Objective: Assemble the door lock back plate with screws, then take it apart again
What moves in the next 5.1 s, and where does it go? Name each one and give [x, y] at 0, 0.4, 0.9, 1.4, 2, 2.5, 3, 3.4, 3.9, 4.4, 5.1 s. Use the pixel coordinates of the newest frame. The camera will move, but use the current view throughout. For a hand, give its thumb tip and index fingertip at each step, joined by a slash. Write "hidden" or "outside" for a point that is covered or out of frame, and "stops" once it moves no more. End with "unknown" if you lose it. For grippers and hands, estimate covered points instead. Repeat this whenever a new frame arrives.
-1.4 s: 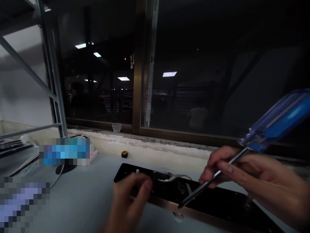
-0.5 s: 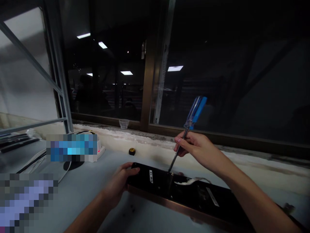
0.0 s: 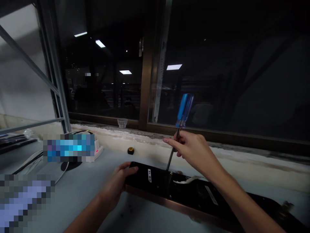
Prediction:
blue-handled screwdriver: [179, 128] [179, 128] [177, 128] [179, 128] [183, 125] [290, 91] outside outside outside [215, 132] [234, 129]
left hand: [138, 167]/[135, 164] [137, 168]/[136, 164] [137, 168]/[138, 164] [137, 168]/[136, 164] [137, 167]/[136, 164] [112, 198]/[118, 197] [131, 215]/[138, 219] [131, 215]/[135, 232] outside [174, 213]/[171, 209] [168, 197]/[164, 197]
right hand: [164, 138]/[175, 146] [169, 143]/[169, 141] [169, 144]/[169, 141] [169, 144]/[167, 138] [169, 136]/[175, 139] [228, 112]/[233, 113] [261, 109]/[264, 114] [277, 107]/[269, 113] [274, 113]/[256, 120] [194, 161]/[189, 164] [197, 151]/[190, 158]

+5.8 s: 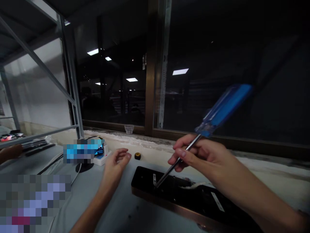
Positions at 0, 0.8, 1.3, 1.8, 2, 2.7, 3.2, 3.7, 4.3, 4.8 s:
blue-handled screwdriver: [201, 135] [146, 136] [140, 137] [144, 137] [137, 138] [137, 137] [140, 136] [140, 136] [149, 130] [297, 86]
small dark screw: [155, 188] [133, 179] hidden hidden hidden hidden hidden hidden hidden hidden
left hand: [134, 157]/[130, 155] [140, 177]/[138, 172] [140, 177]/[139, 172] [141, 176]/[141, 172] [140, 176]/[142, 172] [135, 183]/[140, 172] [135, 182]/[140, 172] [135, 183]/[142, 172] [136, 181]/[140, 171] [127, 205]/[132, 210]
right hand: [175, 148]/[172, 152] [135, 148]/[134, 150] [129, 150]/[135, 155] [136, 156]/[135, 155] [134, 155]/[132, 155] [132, 155]/[135, 155] [136, 155]/[133, 151] [137, 154]/[134, 151] [140, 145]/[142, 147] [225, 116]/[225, 110]

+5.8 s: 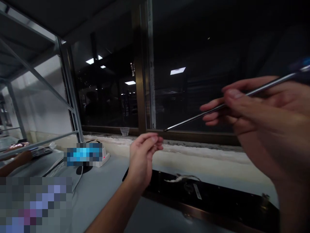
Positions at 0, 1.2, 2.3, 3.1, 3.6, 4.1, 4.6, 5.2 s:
blue-handled screwdriver: [293, 75] [257, 90] [205, 134] [207, 134] [207, 133] [227, 133] stops
small dark screw: hidden [163, 125] [203, 180] [204, 180] [203, 180] [218, 183] hidden hidden
left hand: [158, 138]/[157, 137] [160, 124]/[163, 123] [158, 171]/[162, 177] stops
right hand: [221, 94]/[223, 92] [204, 101]/[208, 94] [197, 148]/[198, 148] [198, 147]/[199, 148] [197, 147]/[199, 148] [215, 146]/[218, 146] [213, 147]/[216, 147] [217, 147]/[217, 146]

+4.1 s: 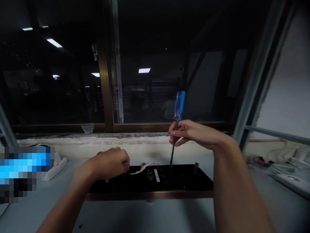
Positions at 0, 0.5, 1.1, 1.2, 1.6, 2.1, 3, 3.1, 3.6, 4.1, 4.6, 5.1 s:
blue-handled screwdriver: [177, 123] [175, 124] [176, 124] [176, 124] [174, 124] [174, 124] [176, 125] [176, 125] [174, 125] [177, 127] [179, 126] [187, 129]
right hand: [169, 135]/[171, 134] [168, 136]/[170, 135] [170, 135]/[170, 135] [170, 135]/[170, 135] [168, 135]/[169, 135] [164, 137]/[172, 137] [167, 140]/[171, 138] [168, 141]/[169, 139] [167, 143]/[169, 139] [170, 143]/[167, 138] [167, 141]/[174, 139] [177, 142]/[171, 136]

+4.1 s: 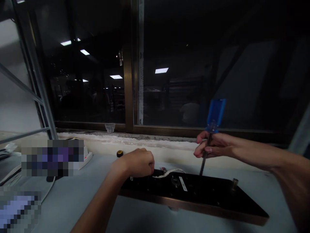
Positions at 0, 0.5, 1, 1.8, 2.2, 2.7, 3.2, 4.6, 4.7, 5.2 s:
blue-handled screwdriver: [211, 133] [212, 132] [225, 136] [222, 129] [224, 131] [221, 131] [219, 131] [213, 131] [212, 131] [216, 134]
right hand: [201, 150]/[196, 143] [197, 147]/[204, 146] [212, 150]/[201, 142] [204, 142]/[210, 143] [209, 144]/[214, 144] [207, 146]/[211, 144] [205, 146]/[210, 144] [193, 140]/[214, 151] [193, 137]/[213, 152] [204, 150]/[203, 150]

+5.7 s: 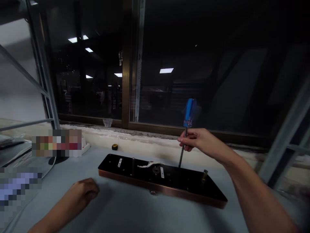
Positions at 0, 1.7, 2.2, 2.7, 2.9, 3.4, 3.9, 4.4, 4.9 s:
blue-handled screwdriver: [186, 129] hidden hidden [195, 115] [173, 115] [150, 130] [145, 133] [142, 132] [145, 133]
small dark screw: hidden [153, 118] [143, 118] [135, 131] hidden hidden hidden hidden hidden
left hand: [95, 192]/[98, 200] [152, 114]/[151, 119] [144, 115]/[141, 124] [149, 136]/[149, 141] [151, 157]/[148, 160] [137, 168]/[136, 168] [141, 169]/[137, 164] [140, 167]/[136, 160] [139, 166]/[138, 160]

